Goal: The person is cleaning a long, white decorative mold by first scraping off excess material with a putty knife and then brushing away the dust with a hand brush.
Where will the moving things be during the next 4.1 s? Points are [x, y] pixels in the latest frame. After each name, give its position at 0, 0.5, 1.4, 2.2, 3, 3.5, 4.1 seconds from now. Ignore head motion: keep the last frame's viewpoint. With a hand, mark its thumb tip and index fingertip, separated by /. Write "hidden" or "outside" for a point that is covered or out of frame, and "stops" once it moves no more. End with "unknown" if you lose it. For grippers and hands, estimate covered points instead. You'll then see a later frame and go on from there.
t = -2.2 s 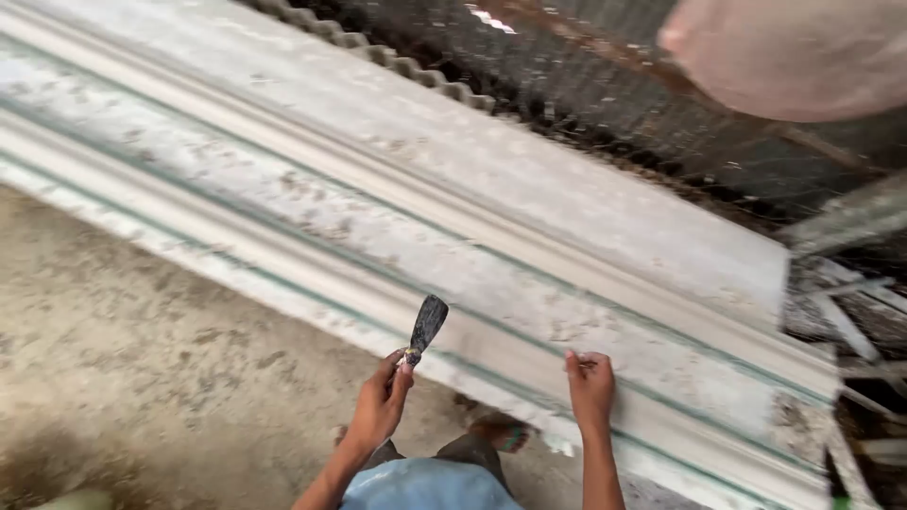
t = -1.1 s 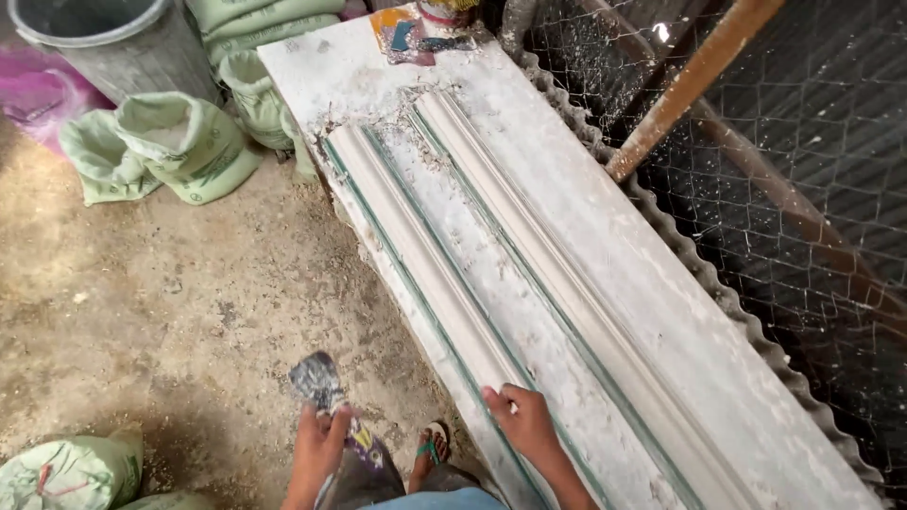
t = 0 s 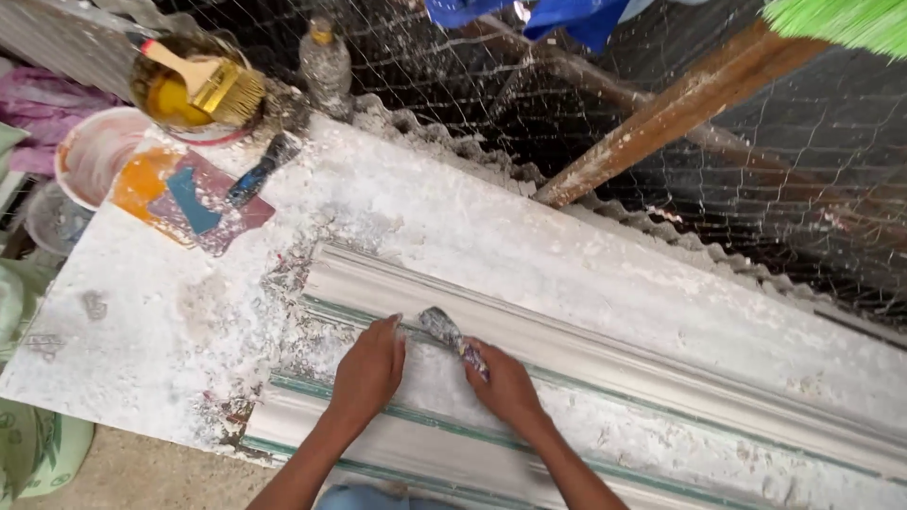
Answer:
putty knife with purple patterned handle: [456, 341] [460, 312] [383, 278] [378, 278] [432, 279] [430, 280] [310, 263]
left hand: [402, 341]/[398, 316] [434, 326]/[439, 305] [354, 291]/[361, 279] [351, 290]/[361, 277] [348, 295]/[344, 275] [332, 322]/[327, 299] [334, 271]/[317, 266]
right hand: [467, 365]/[465, 340] [468, 326]/[468, 310] [391, 289]/[389, 279] [387, 286]/[386, 273] [441, 287]/[441, 288] [429, 284]/[435, 282] [325, 320]/[329, 265]

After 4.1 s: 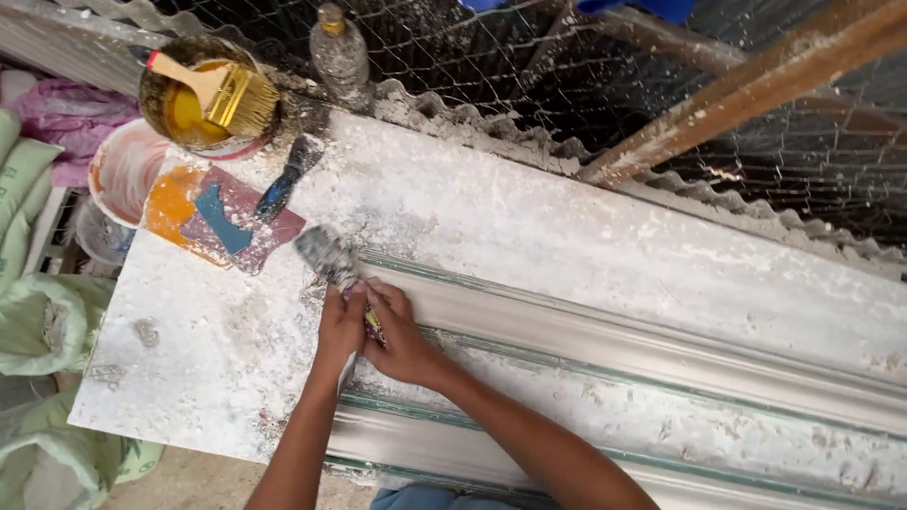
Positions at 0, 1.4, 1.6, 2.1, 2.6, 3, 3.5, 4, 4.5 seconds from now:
putty knife with purple patterned handle: [344, 279] [425, 274] [454, 280] [526, 306] [537, 308] [434, 294] [682, 348] [530, 300] [767, 363]
left hand: [369, 285]/[351, 277] [406, 281]/[416, 274] [441, 289]/[448, 280] [504, 319]/[534, 317] [516, 317]/[546, 323] [381, 295]/[427, 303] [660, 360]/[690, 363] [523, 308]/[522, 294] [763, 371]/[765, 363]
right hand: [364, 337]/[364, 283] [678, 401]/[722, 414] [677, 400]/[728, 413] [678, 396]/[732, 411] [676, 398]/[729, 412] [674, 397]/[726, 410] [674, 395]/[729, 411] [665, 395]/[716, 409] [679, 421]/[721, 412]

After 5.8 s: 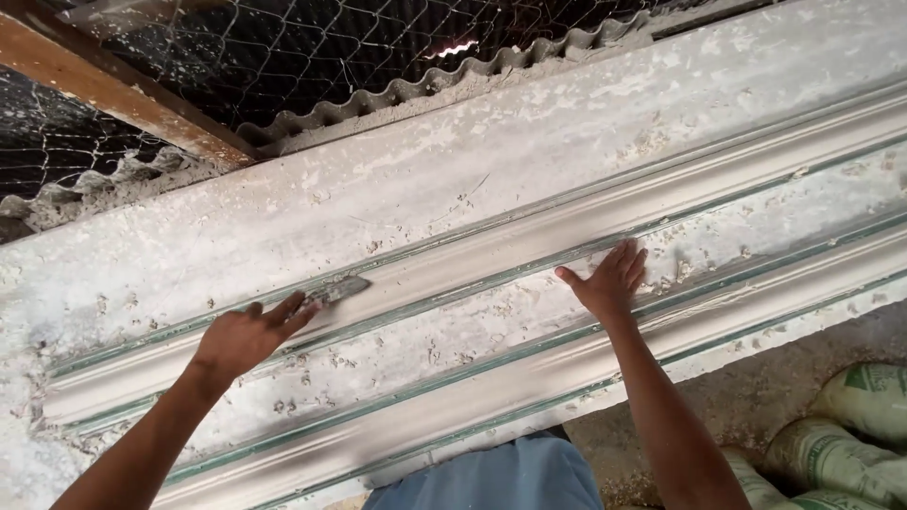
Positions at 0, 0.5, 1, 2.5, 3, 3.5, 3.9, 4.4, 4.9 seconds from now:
putty knife with purple patterned handle: [315, 300] [666, 181] [454, 229] [675, 170] [484, 243] [812, 133] [655, 173] [808, 115] [613, 198]
left hand: [270, 331]/[311, 310] [649, 204]/[669, 190] [449, 243]/[444, 230] [658, 189]/[683, 168] [441, 264]/[483, 248] [792, 148]/[804, 148] [657, 180]/[651, 171] [798, 132]/[807, 116] [582, 223]/[612, 205]
right hand: [558, 268]/[624, 242] [558, 286]/[608, 246] [707, 222]/[758, 195] [704, 220]/[761, 189] [703, 221]/[758, 191] [705, 236]/[747, 201] [850, 174]/[897, 148] [852, 172]/[905, 145] [862, 168]/outside

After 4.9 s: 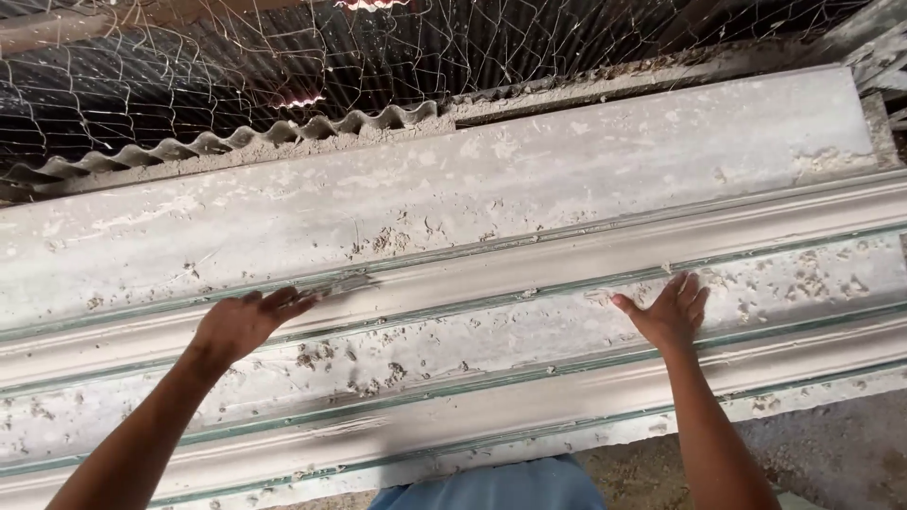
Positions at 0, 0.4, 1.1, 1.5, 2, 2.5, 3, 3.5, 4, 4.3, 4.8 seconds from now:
putty knife with purple patterned handle: [319, 293] [499, 255] [407, 257] [355, 265] [612, 226] [453, 268] [683, 213] [578, 223] [748, 203] [590, 225] [870, 180]
left hand: [269, 317]/[311, 301] [471, 273]/[502, 261] [391, 266]/[408, 257] [337, 279]/[350, 263] [595, 242]/[612, 237] [418, 279]/[452, 271] [673, 220]/[688, 214] [575, 235]/[571, 220] [733, 222]/[754, 204] [585, 241]/[582, 226] [852, 207]/[885, 190]
right hand: [617, 294]/[682, 274] [617, 295]/[683, 274] [616, 294]/[682, 274] [615, 295]/[679, 276] [613, 295]/[677, 276] [610, 292]/[675, 274] [643, 301]/[676, 274] [814, 247]/[882, 237] [815, 248]/[883, 238] [806, 247]/[874, 238] [798, 251]/[874, 240]

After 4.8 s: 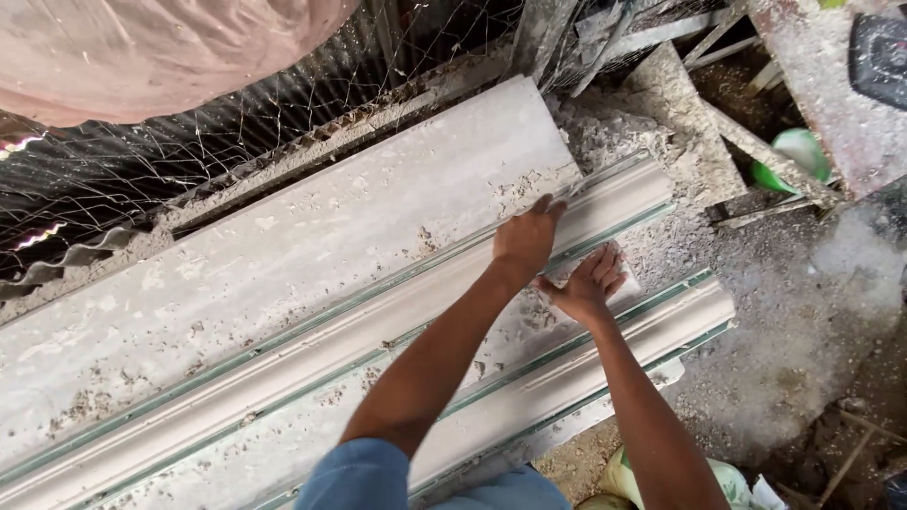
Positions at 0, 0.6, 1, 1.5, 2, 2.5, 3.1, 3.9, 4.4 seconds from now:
putty knife with purple patterned handle: [553, 204] [416, 293] [444, 254] [491, 230] [501, 223] [600, 176] [510, 242] [407, 244] [382, 281]
left hand: [543, 235]/[570, 210] [391, 316]/[419, 299] [427, 269]/[441, 255] [484, 247]/[497, 231] [488, 239]/[500, 226] [592, 184]/[590, 185] [484, 267]/[507, 257] [392, 265]/[407, 249] [371, 295]/[385, 279]

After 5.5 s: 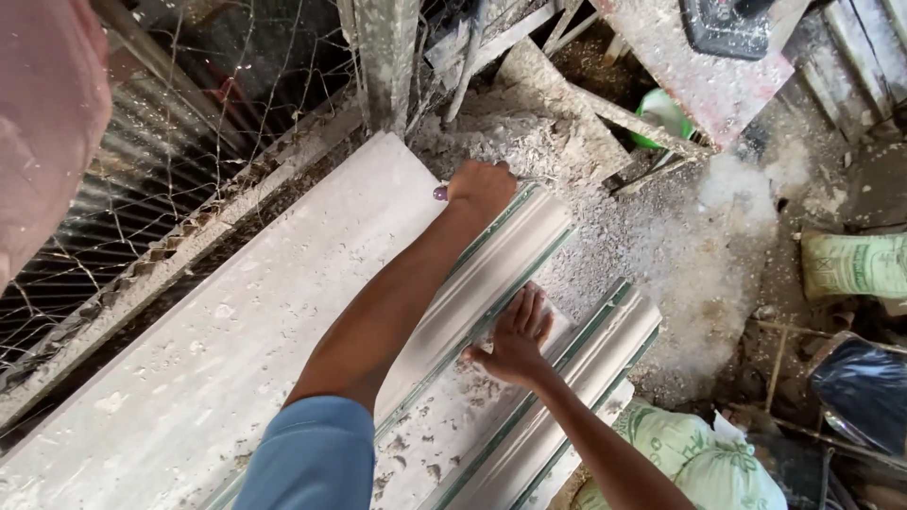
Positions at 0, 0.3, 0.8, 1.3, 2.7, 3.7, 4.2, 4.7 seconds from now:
putty knife with purple patterned handle: [479, 187] [431, 196] [268, 459] outside outside outside outside outside
left hand: [495, 188]/[498, 191] [445, 200]/[422, 204] [279, 464]/[283, 484] outside outside outside outside outside
right hand: [456, 353]/[517, 290] [457, 348]/[517, 288] [468, 334]/[516, 290] [449, 335]/[469, 290] outside outside unknown

